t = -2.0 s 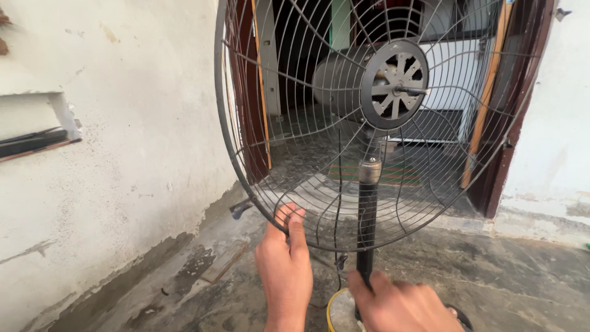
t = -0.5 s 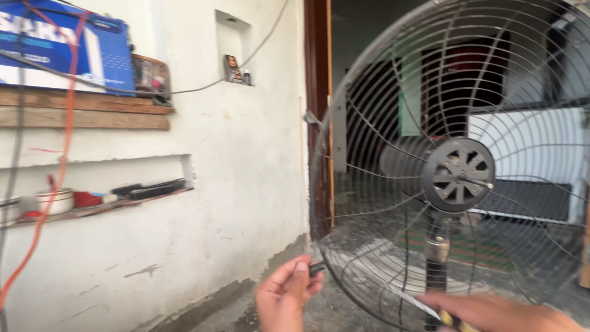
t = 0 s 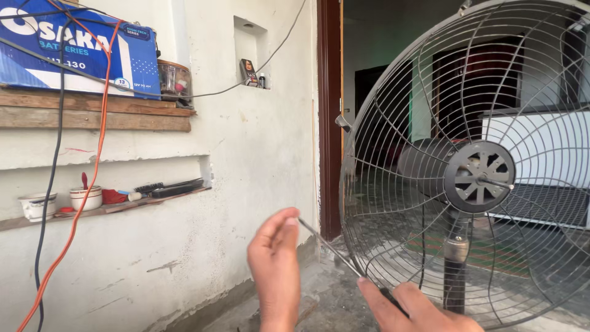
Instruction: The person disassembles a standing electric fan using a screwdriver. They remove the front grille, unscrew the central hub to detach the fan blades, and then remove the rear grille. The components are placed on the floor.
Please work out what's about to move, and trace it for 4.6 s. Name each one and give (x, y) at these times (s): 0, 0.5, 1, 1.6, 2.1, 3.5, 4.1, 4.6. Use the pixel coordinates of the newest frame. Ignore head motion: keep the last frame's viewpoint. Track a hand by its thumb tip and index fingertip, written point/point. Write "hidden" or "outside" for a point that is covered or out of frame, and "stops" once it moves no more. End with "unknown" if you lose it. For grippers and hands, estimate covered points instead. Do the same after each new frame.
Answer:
black and yellow screwdriver: (361, 277) (390, 300) (441, 274) (427, 131) (417, 128) (402, 139) (437, 112) (444, 106)
black pedestal fan with rear grille: (478, 177) (478, 177) (478, 177) (503, 172) (497, 166) (517, 163) (513, 165) (503, 167)
left hand: (292, 221)/(297, 214) (317, 229)/(321, 228) (329, 219)/(320, 207) (345, 133)/(341, 134) (346, 125)/(347, 127) (348, 163)/(346, 161) (357, 149)/(347, 151) (309, 145)/(309, 153)
right hand: (391, 312)/(373, 287) (408, 324)/(391, 302) (464, 306)/(456, 283) (433, 146)/(428, 129) (425, 129)/(417, 122) (415, 135)/(404, 134) (453, 111)/(439, 114) (459, 109)/(445, 106)

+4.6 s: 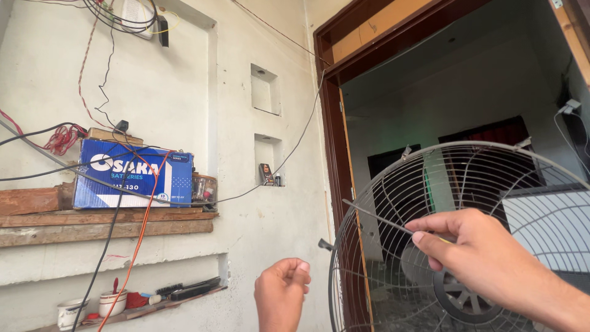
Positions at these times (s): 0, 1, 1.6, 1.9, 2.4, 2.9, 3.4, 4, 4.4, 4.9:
black and yellow screwdriver: (410, 232) (403, 256) (417, 230) (427, 205) (458, 184) (471, 170) (481, 145) (454, 150) (533, 146) (557, 177)
black pedestal fan with rear grille: (467, 288) (473, 293) (478, 288) (478, 288) (491, 295) (493, 295) (498, 248) (511, 211) (519, 216) (478, 224)
left hand: (309, 262)/(310, 268) (341, 264)/(342, 270) (306, 253)/(304, 249) (351, 197)/(343, 185) (398, 177)/(396, 167) (419, 157)/(416, 156) (404, 164)/(399, 163) (402, 163)/(400, 168) (431, 144)/(420, 136) (472, 158)/(464, 160)
right hand: (419, 238)/(413, 230) (404, 263)/(402, 248) (421, 242)/(418, 228) (430, 211)/(427, 201) (463, 188)/(464, 182) (487, 174)/(480, 175) (490, 143)/(476, 147) (464, 135)/(454, 136) (529, 136)/(515, 143) (569, 167)/(550, 169)

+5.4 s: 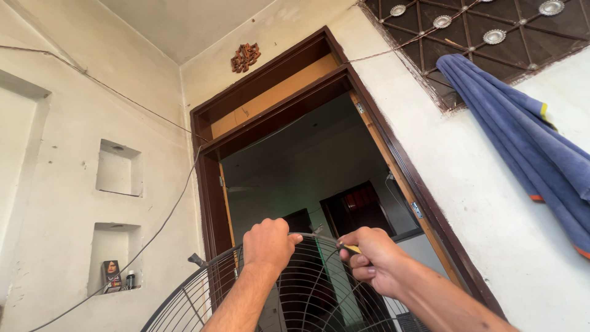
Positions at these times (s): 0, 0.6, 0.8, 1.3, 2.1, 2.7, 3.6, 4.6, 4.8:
black and yellow screwdriver: (346, 246) (361, 252) (345, 255) (351, 247) (358, 253) (467, 320) (417, 308) outside outside
black pedestal fan with rear grille: (286, 323) outside (284, 329) outside outside outside outside outside outside
left hand: (300, 235)/(280, 244) (298, 235)/(278, 247) (299, 236)/(280, 245) (301, 236)/(284, 247) (311, 238)/(301, 236) (337, 262)/(338, 257) (342, 251)/(341, 260) outside outside
right hand: (350, 241)/(348, 243) (368, 237)/(366, 237) (346, 243)/(340, 244) (354, 240)/(350, 237) (353, 244)/(353, 246) (461, 317)/(458, 314) (416, 305)/(413, 302) outside outside

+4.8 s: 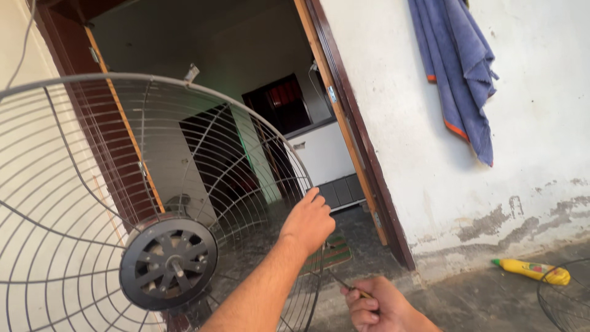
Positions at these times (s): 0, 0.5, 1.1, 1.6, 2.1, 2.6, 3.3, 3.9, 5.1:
black and yellow screwdriver: (354, 290) (353, 262) (355, 316) (352, 305) (352, 279) (353, 324) outside outside outside
black pedestal fan with rear grille: (170, 264) (171, 269) (169, 268) (168, 267) (177, 258) (196, 238) (178, 305) stops
left hand: (317, 227)/(317, 229) (317, 229)/(317, 233) (315, 232)/(316, 237) (315, 232)/(317, 236) (302, 311)/(307, 284) outside outside outside outside
right hand: (355, 282)/(345, 285) (355, 261)/(343, 263) (366, 323)/(362, 324) (358, 308)/(354, 303) (347, 284)/(356, 274) (345, 327)/(356, 318) outside outside outside

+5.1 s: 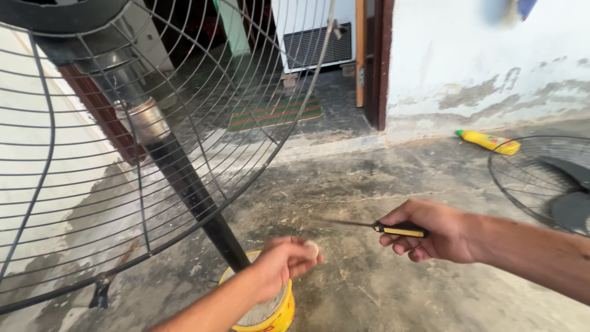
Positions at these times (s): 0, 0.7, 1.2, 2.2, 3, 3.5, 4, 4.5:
black and yellow screwdriver: (380, 228) (437, 196) (443, 173) (438, 190) (451, 188) (585, 70) hidden hidden
small cream plastic knob: (312, 249) (399, 206) (405, 191) (403, 192) (422, 179) (511, 101) hidden hidden
left hand: (311, 250)/(311, 246) (399, 206)/(404, 203) (398, 197)/(403, 191) (393, 194)/(393, 192) (415, 178)/(416, 180) (515, 64)/(508, 78) unknown
right hand: (383, 221)/(385, 228) (413, 197)/(407, 202) (416, 185)/(423, 182) (421, 191)/(417, 187) (436, 182)/(434, 182) (554, 66)/(537, 77) unknown

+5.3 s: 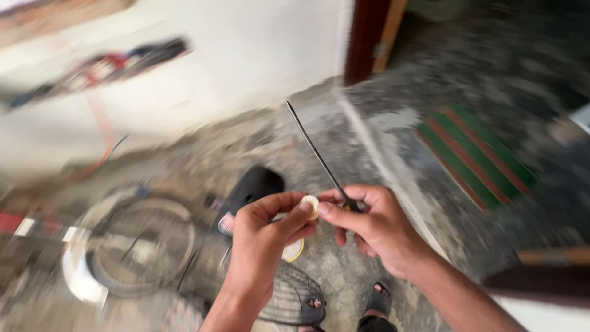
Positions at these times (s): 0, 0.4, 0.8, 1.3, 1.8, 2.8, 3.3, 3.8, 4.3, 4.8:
black and yellow screwdriver: (347, 200) (254, 172) (230, 149) (232, 165) (225, 159) (225, 122) (211, 118) (210, 130) (213, 145) hidden
small cream plastic knob: (310, 207) (238, 193) (225, 168) (237, 177) (232, 170) (231, 167) (234, 168) (232, 167) (232, 167) (228, 161)
left hand: (306, 204)/(312, 203) (233, 197)/(232, 190) (222, 192)/(216, 185) (242, 188)/(234, 192) (234, 175)/(231, 177) (232, 171)/(223, 173) (238, 167)/(228, 173) (237, 166)/(226, 170) (236, 166)/(226, 170) (227, 152)/(220, 157)
right hand: (322, 212)/(316, 206) (240, 186)/(244, 191) (226, 161)/(232, 166) (234, 174)/(238, 176) (229, 166)/(233, 165) (229, 124)/(223, 128) (217, 117)/(212, 124) (208, 117)/(211, 127) (210, 128)/(210, 134) (213, 139)/(213, 145)

